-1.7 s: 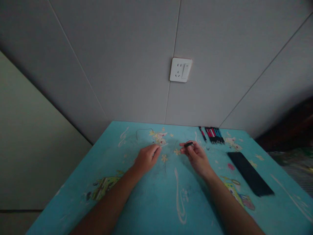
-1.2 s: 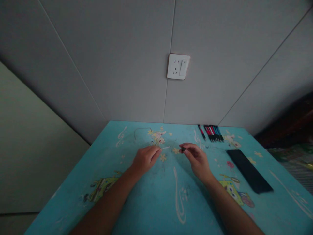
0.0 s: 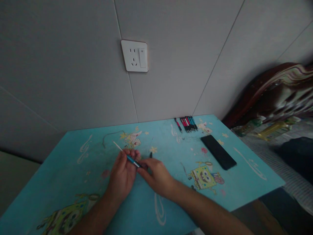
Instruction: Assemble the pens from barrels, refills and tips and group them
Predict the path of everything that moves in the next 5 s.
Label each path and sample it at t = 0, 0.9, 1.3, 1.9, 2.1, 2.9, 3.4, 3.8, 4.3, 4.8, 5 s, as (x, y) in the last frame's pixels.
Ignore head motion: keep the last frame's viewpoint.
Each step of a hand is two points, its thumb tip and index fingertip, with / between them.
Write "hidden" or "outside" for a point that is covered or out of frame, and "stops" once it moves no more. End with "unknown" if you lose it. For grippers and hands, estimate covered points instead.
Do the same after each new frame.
blue pen barrel: (134, 162) (168, 142) (172, 139) (137, 163) (126, 178) (117, 180) (118, 186) (121, 181) (125, 175) (124, 173) (126, 171)
white pen refill: (120, 148) (127, 150) (127, 152) (106, 154) (82, 156) (108, 142) (125, 143) (134, 149) (121, 149) (112, 152) (110, 151)
black pen grip section: (151, 155) (151, 155) (151, 155) (151, 155) (151, 155) (151, 156) (159, 143) (161, 145) (151, 160) (140, 185) (141, 181)
left hand: (126, 152)/(130, 153) (128, 150)/(133, 150) (128, 149)/(134, 150) (109, 154)/(112, 152) (96, 160)/(100, 156) (114, 148)/(120, 149) (126, 149)/(132, 150) (135, 156)/(139, 157) (124, 151)/(129, 155) (112, 152)/(120, 151) (110, 151)/(117, 149)
right hand: (139, 171)/(137, 165) (170, 137)/(168, 137) (170, 138)/(169, 137) (143, 166)/(141, 161) (135, 181)/(132, 173) (152, 164)/(147, 162) (162, 143)/(160, 142) (162, 145)/(159, 143) (152, 160)/(146, 159) (130, 186)/(133, 193) (132, 184)/(134, 189)

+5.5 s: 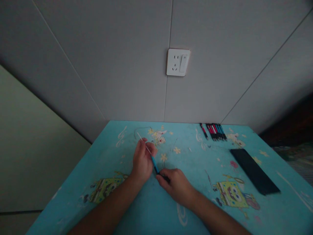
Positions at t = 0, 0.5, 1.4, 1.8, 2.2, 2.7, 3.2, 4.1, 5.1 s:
blue pen barrel: (155, 164) (156, 163) (159, 161) (164, 156) (163, 155) (161, 156) (159, 158) (162, 157) (169, 162)
white pen refill: (145, 144) (146, 142) (149, 142) (162, 139) (163, 138) (167, 146) (161, 141) (179, 152) (171, 150)
black pen grip section: (166, 179) (168, 177) (170, 174) (173, 171) (173, 170) (196, 151) (193, 150) hidden (184, 166)
left hand: (144, 141)/(148, 140) (146, 141)/(150, 140) (149, 142)/(153, 142) (165, 151)/(169, 145) (165, 151)/(165, 143) (164, 150)/(166, 148) (159, 147)/(163, 153) (167, 158)/(172, 153) (171, 164)/(175, 161)
right hand: (159, 178)/(159, 182) (161, 175)/(162, 180) (162, 173)/(163, 177) (164, 169)/(163, 172) (165, 168)/(163, 170) (191, 149)/(191, 146) (187, 148)/(187, 149) (189, 146)/(185, 148) (174, 163)/(171, 160)

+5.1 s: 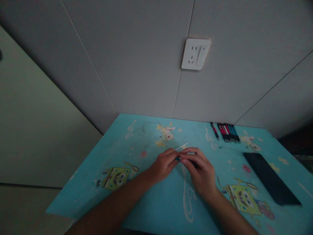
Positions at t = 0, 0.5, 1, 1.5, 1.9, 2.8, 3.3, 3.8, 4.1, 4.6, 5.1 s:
blue pen barrel: (178, 159) (174, 153) (173, 152) (172, 151) (171, 150) (174, 157) (173, 157) (175, 157) (175, 157) (169, 149) (166, 159)
white pen refill: (180, 147) (182, 148) (179, 148) (176, 151) (199, 144) (178, 157) (177, 158) (178, 160) (179, 157) (186, 151) (191, 153)
black pen grip section: (195, 164) (196, 158) (192, 156) (188, 154) (186, 153) stops
left hand: (180, 161)/(184, 158) (177, 154)/(181, 149) (172, 153)/(170, 154) (171, 152)/(171, 155) (174, 150)/(176, 152) (171, 158)/(173, 158) (170, 159)/(175, 158) unknown
right hand: (184, 160)/(181, 157) (188, 153)/(184, 145) (194, 150)/(193, 149) (180, 151)/(179, 150) (202, 142)/(197, 143) (182, 159)/(179, 162) (181, 159)/(180, 164) (181, 161)/(180, 166) (183, 159)/(180, 163) (193, 157)/(188, 156) (200, 157)/(199, 154)

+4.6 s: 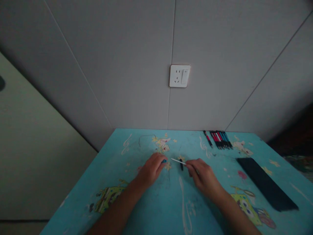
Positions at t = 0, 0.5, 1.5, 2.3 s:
blue pen barrel: (164, 161) (161, 173) (171, 180) hidden
white pen refill: (180, 162) (185, 164) (197, 170) (186, 171)
left hand: (165, 164)/(168, 161) (164, 175)/(167, 169) (172, 182)/(176, 179) (178, 175)/(181, 173)
right hand: (188, 168)/(183, 167) (194, 167)/(192, 165) (193, 172)/(198, 169) (190, 165)/(185, 176)

